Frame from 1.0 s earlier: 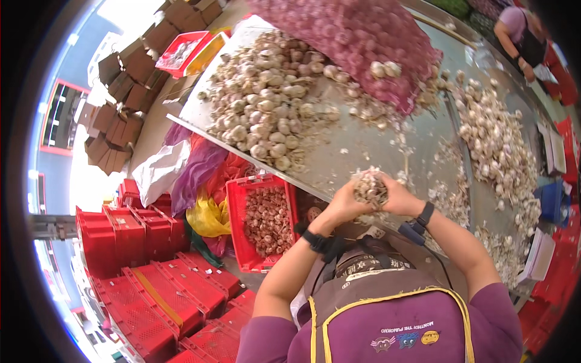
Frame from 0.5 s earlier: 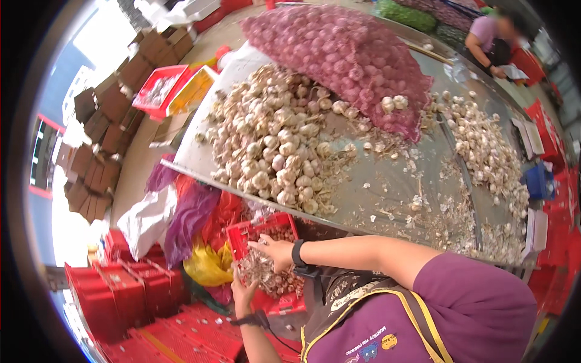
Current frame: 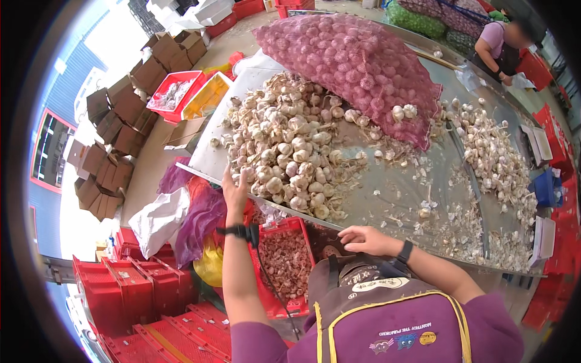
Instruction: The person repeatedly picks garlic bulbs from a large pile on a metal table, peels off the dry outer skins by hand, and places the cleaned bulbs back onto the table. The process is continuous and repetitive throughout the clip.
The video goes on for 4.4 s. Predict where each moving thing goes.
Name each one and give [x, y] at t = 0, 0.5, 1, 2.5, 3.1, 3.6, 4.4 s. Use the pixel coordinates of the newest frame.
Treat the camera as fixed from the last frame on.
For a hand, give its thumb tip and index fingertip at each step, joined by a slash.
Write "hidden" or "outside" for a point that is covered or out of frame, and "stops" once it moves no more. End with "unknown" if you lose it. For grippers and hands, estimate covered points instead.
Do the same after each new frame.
batch of unpeeled garlic bulbs: [292, 171] [330, 180] [397, 193] [418, 222] stops
garlic bulb: hidden hidden hidden hidden [363, 194] [399, 198] hidden
handful of garlic bulbs: hidden hidden hidden hidden [399, 174] [423, 202] hidden
left hand: [244, 172]/[228, 165] [303, 173]/[292, 162] [375, 232]/[362, 204] [399, 183]/[389, 173] [361, 175]/[367, 174] [408, 204]/[403, 190] [419, 174]/[427, 167]
right hand: [347, 248]/[340, 236] [396, 243]/[390, 235] [416, 231]/[413, 221] [413, 209]/[410, 201] [398, 180]/[402, 169] [425, 187]/[409, 196] [472, 185]/[465, 183]

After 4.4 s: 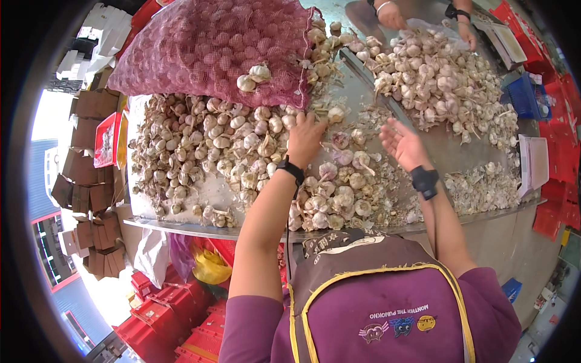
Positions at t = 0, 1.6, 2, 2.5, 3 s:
white garlic bulb: hidden [338, 154] [337, 146] [365, 151] [361, 167]
white garlic bulb: hidden hidden [354, 150] [378, 169] [371, 187]
left hand: [317, 133]/[324, 121] [269, 204]/[269, 204] [292, 207]/[283, 202] [289, 216]/[282, 207] [282, 196]/[287, 192]
right hand: [400, 124]/[389, 123] [334, 163]/[342, 151] [336, 137]/[331, 145] [374, 137]/[346, 152] [371, 154]/[337, 170]

